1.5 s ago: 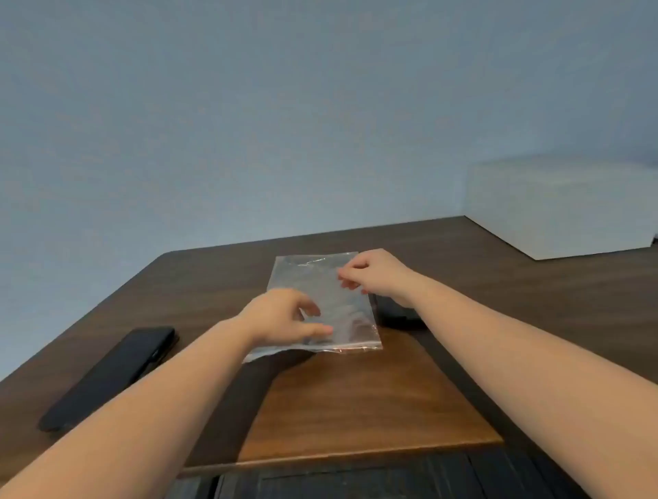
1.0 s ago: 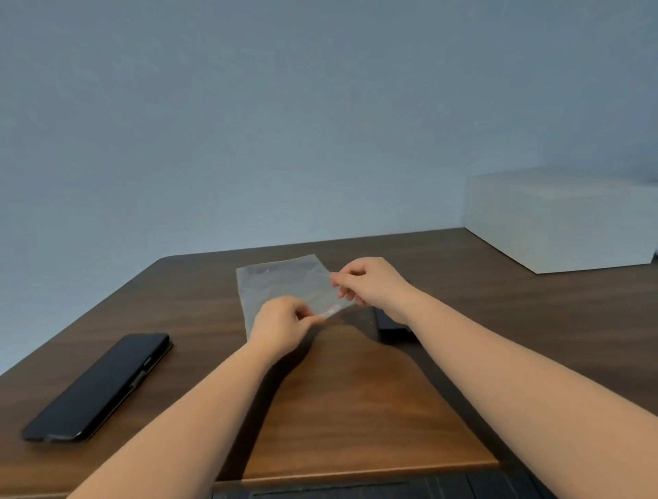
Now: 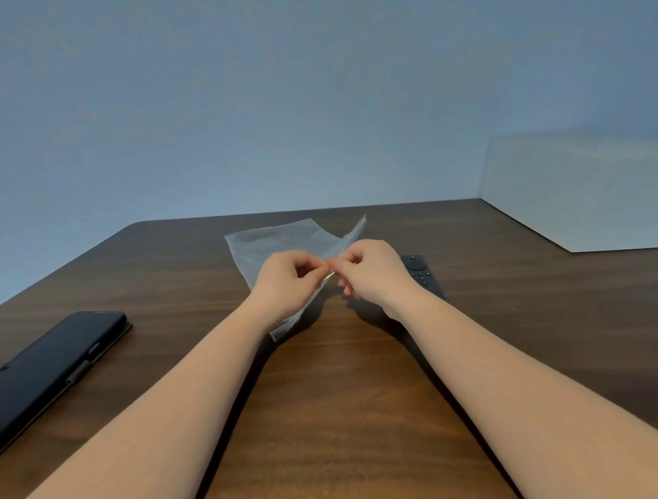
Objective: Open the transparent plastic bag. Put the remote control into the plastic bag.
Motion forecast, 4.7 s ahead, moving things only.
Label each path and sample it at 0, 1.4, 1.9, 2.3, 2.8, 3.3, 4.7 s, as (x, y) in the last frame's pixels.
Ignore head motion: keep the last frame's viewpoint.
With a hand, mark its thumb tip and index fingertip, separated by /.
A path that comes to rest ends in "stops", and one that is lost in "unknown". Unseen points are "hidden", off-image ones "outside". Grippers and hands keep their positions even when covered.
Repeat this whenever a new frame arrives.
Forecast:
transparent zip plastic bag: (293, 257) (310, 251) (316, 247) (311, 244) (305, 249) (315, 241) (313, 246)
black remote control: hidden (384, 265) (378, 266) (361, 202) (333, 236) (331, 263) (291, 240)
left hand: (329, 262)/(330, 272) (279, 254)/(290, 226) (292, 254)/(301, 232) (274, 248)/(276, 248) (261, 245)/(263, 256) (315, 253)/(316, 256) (312, 255)/(314, 265)
right hand: (332, 255)/(336, 276) (363, 287)/(381, 264) (383, 273)/(377, 245) (363, 210)/(367, 208) (339, 233)/(347, 234) (318, 278)/(339, 255) (364, 254)/(351, 257)

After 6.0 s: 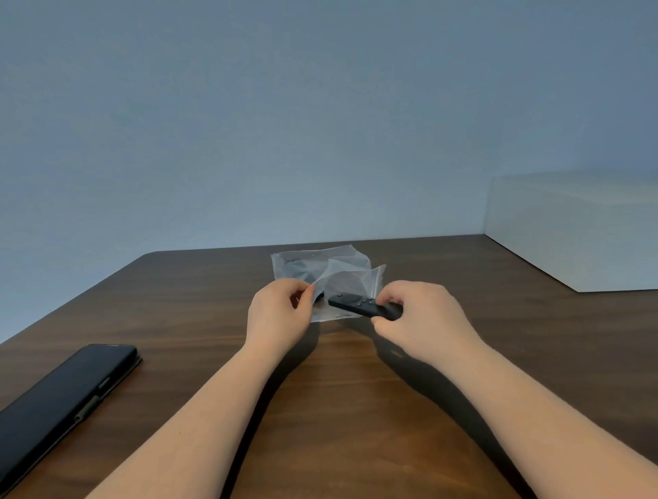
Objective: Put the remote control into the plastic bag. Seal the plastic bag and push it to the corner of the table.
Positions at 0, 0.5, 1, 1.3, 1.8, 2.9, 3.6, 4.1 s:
black remote control: (300, 278) (300, 278) (300, 278) (300, 278) (300, 278) (309, 274) stops
black remote control: (367, 306) (353, 307) (348, 303) (337, 291) (324, 281) (332, 273) stops
left hand: (312, 284)/(315, 296) (324, 292)/(327, 299) (321, 290)/(324, 299) (322, 290)/(324, 299) (323, 294)/(324, 300) (308, 299)/(307, 304) (318, 295)/(321, 293) (318, 296)/(323, 296)
right hand: (373, 310)/(373, 297) (340, 326)/(357, 312) (360, 321)/(363, 332) (358, 313)/(359, 325) (347, 312)/(338, 316) (405, 285)/(406, 286) (335, 290)/(330, 294) (323, 292)/(316, 288)

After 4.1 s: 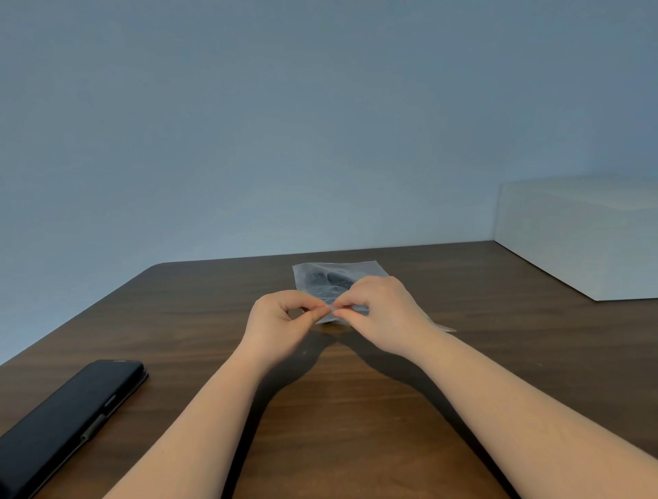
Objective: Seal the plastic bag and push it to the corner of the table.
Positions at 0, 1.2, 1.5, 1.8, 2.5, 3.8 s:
transparent zip plastic bag: (342, 291) (341, 289) (346, 292) (348, 296) (349, 306) (484, 268)
black remote control: (320, 285) (318, 286) (319, 287) (317, 294) (319, 300) (463, 257)
black remote control: (343, 285) (339, 286) (342, 288) (343, 295) (341, 294) (479, 259)
left hand: (326, 309)/(331, 309) (296, 300)/(300, 299) (298, 304)/(300, 303) (295, 309)/(296, 311) (318, 324)/(316, 311) (467, 274)/(454, 277)
right hand: (331, 305)/(323, 300) (376, 292)/(377, 303) (407, 299)/(415, 316) (422, 294)/(434, 311) (326, 324)/(328, 300) (500, 274)/(517, 278)

